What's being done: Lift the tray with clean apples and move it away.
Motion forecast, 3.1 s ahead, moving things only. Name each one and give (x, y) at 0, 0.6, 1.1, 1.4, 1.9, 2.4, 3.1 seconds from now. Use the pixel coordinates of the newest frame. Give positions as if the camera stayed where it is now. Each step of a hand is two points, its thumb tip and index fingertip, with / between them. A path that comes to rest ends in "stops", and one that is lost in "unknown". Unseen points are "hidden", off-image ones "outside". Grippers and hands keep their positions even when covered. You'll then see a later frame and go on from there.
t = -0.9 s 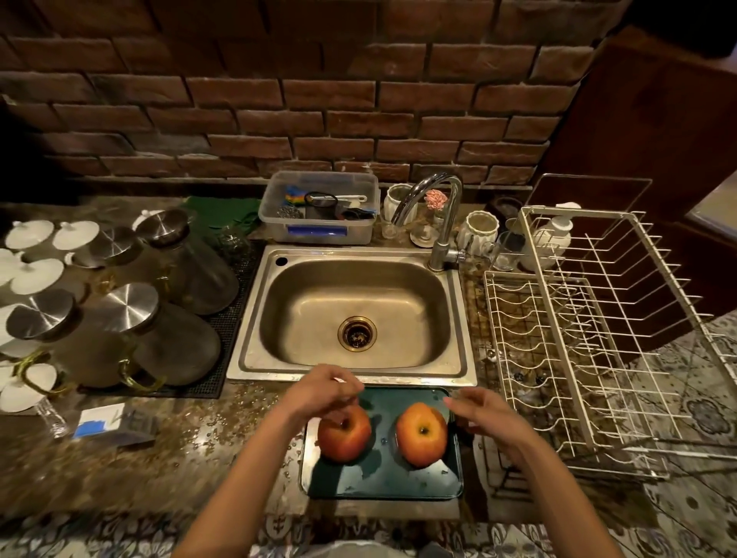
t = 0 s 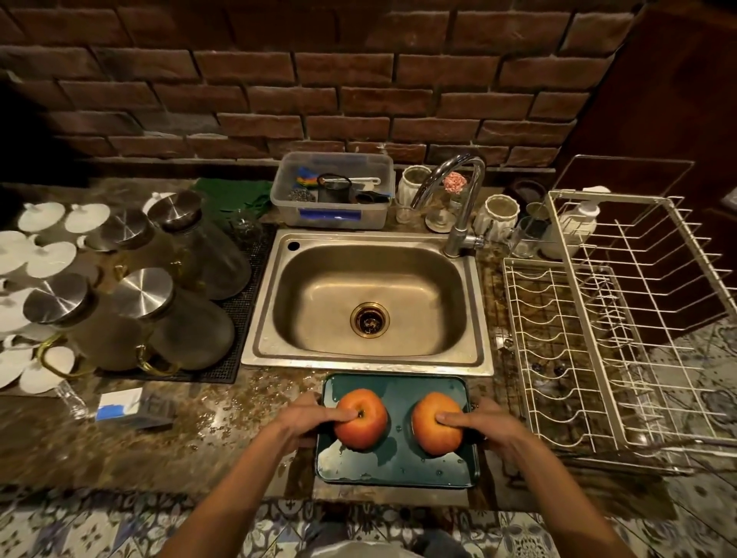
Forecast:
dark green tray: (396, 431) (397, 434) (394, 400) (396, 368) (429, 292) (549, 234) (729, 267)
red apple: (360, 419) (360, 421) (355, 378) (352, 343) (372, 256) (478, 198) (643, 238)
orange-red apple: (438, 423) (437, 425) (440, 389) (446, 350) (493, 269) (615, 208) outside
left hand: (362, 419)/(332, 411) (367, 418)/(337, 410) (364, 362)/(338, 366) (360, 329)/(328, 330) (378, 241)/(327, 232) (489, 179)/(426, 182) (648, 218)/(573, 221)
right hand: (436, 425)/(467, 401) (435, 431)/(469, 407) (439, 384)/(467, 377) (444, 339)/(474, 339) (496, 255)/(509, 254) (622, 189)/(612, 195) outside

